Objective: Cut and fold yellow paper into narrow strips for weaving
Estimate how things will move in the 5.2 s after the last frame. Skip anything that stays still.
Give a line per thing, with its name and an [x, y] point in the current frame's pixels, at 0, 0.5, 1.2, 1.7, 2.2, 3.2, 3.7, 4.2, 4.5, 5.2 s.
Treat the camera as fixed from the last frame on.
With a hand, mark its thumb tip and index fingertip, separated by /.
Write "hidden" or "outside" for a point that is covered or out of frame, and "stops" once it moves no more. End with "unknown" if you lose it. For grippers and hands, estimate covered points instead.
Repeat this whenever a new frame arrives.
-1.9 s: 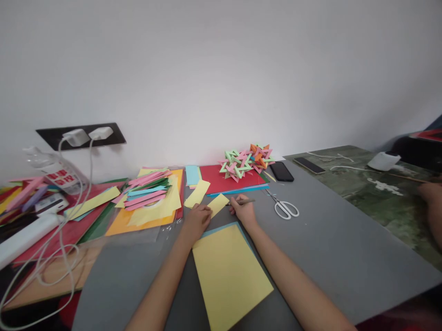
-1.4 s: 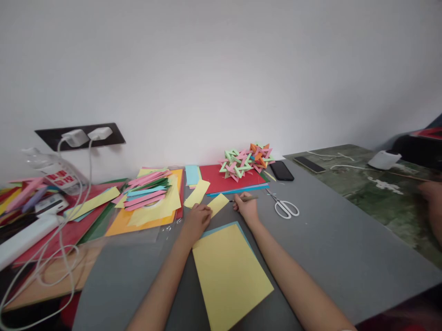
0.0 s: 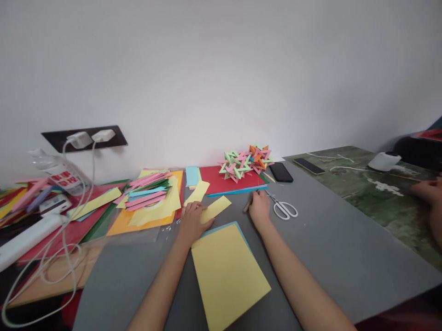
folded yellow paper strip: [215, 209] [215, 199] [221, 229] [217, 240] [215, 239] [215, 223] [206, 219] [206, 215] [204, 213] [199, 205]
yellow paper strip: hidden hidden hidden hidden hidden hidden [218, 213] [219, 211] [218, 208] [216, 198]
left hand: [213, 219]/[209, 209] [204, 208]/[206, 209] [212, 213]/[215, 210] [211, 212]/[213, 214] [208, 211]/[211, 213] [202, 206]/[205, 212] stops
right hand: [253, 201]/[250, 197] [230, 198]/[234, 187] [222, 204]/[223, 209] [216, 208]/[216, 215] unknown

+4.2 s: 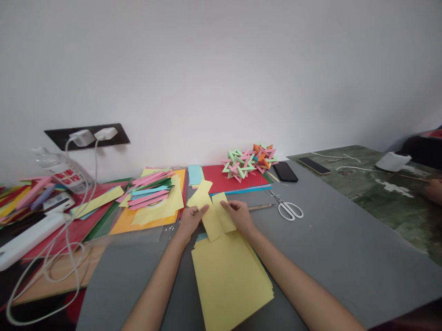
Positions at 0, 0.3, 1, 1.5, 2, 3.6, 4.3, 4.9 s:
folded yellow paper strip: [209, 215] [208, 213] [202, 205] [201, 200] [209, 202] [222, 222] [220, 241] [212, 239]
yellow paper strip: [224, 212] [223, 208] [222, 199] [225, 196] stops
left hand: [209, 208]/[208, 216] [206, 206]/[206, 214] [208, 208]/[208, 214] [211, 214]/[211, 208] [212, 209]/[217, 211] [216, 215]/[223, 208] unknown
right hand: [224, 203]/[225, 213] [223, 203]/[227, 214] [223, 203]/[227, 213] [226, 201]/[228, 209] [227, 202]/[228, 200] [225, 202]/[226, 209] [215, 215]/[229, 221] [219, 213]/[231, 218]

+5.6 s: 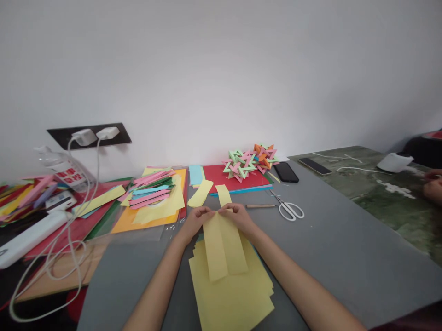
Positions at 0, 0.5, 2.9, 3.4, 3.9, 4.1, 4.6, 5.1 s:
folded yellow paper strip: [224, 246] [225, 237] hidden [206, 209] [203, 205] [202, 203] [200, 201] [215, 205]
yellow paper strip: hidden hidden [225, 212] [225, 208] [225, 204] [222, 200] [225, 196] [228, 193]

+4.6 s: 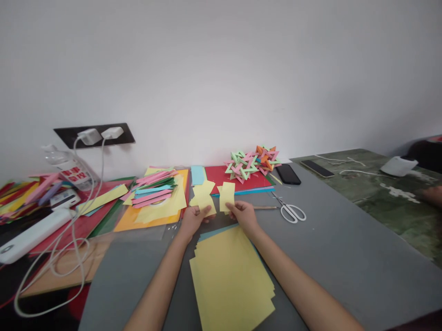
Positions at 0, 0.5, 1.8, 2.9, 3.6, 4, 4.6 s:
folded yellow paper strip: [204, 200] [219, 204] [234, 194] stops
yellow paper sheet: [232, 275] [232, 275] [232, 273] [229, 213] [206, 205] [200, 210] [204, 211]
left hand: [212, 208]/[213, 211] [222, 219]/[224, 216] [229, 250]/[230, 225] [213, 207]/[211, 216] [213, 208]/[209, 196] [206, 206]/[209, 199] [220, 229]/[217, 198]
right hand: [228, 203]/[231, 211] [227, 205]/[227, 204] [240, 205]/[234, 203] [241, 194]/[240, 194] [219, 218]/[208, 205] [215, 226]/[201, 214] [219, 221]/[206, 210]

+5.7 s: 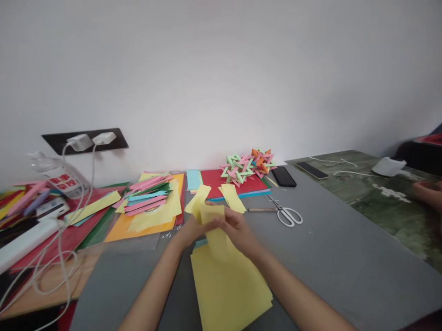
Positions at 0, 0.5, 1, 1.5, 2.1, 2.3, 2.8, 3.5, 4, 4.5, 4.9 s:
yellow paper sheet: [215, 228] [228, 207] [232, 212] [228, 215] [229, 217] [229, 218] [233, 220] [232, 220] [231, 221] [227, 226] [226, 225]
left hand: [218, 223]/[219, 209] [236, 216]/[223, 188] [237, 213]/[230, 192] [235, 210]/[234, 192] [226, 196]/[234, 193] [222, 195]/[235, 195] [226, 200]/[232, 196] [227, 200]/[228, 198] [225, 199]/[226, 194] [220, 197]/[224, 196] [220, 198]/[223, 195]
right hand: [217, 218]/[208, 213] [230, 202]/[228, 204] [242, 195]/[240, 199] [229, 205]/[228, 208] [234, 200]/[234, 202] [233, 200]/[235, 203] [233, 199]/[234, 202] [235, 199]/[235, 200] [234, 199]/[235, 201] [232, 200]/[234, 203] [233, 201]/[234, 206]

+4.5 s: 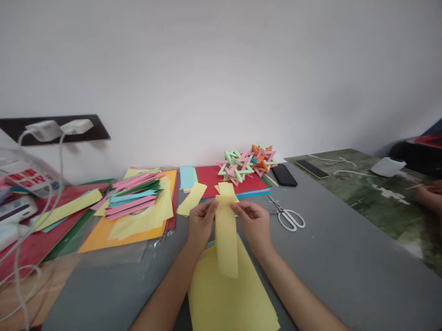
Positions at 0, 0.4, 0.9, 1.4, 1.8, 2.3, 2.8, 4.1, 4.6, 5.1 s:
yellow paper sheet: [227, 236] [225, 236] [223, 235] [228, 235] [231, 239] [232, 240] [229, 240] [230, 216] [228, 209] [227, 202]
left hand: [218, 202]/[223, 200] [218, 203]/[221, 199] [218, 203]/[221, 201] [219, 203]/[223, 199] [222, 204]/[225, 200] [222, 203]/[221, 201] [221, 203]/[220, 202] [227, 208]/[226, 210] stops

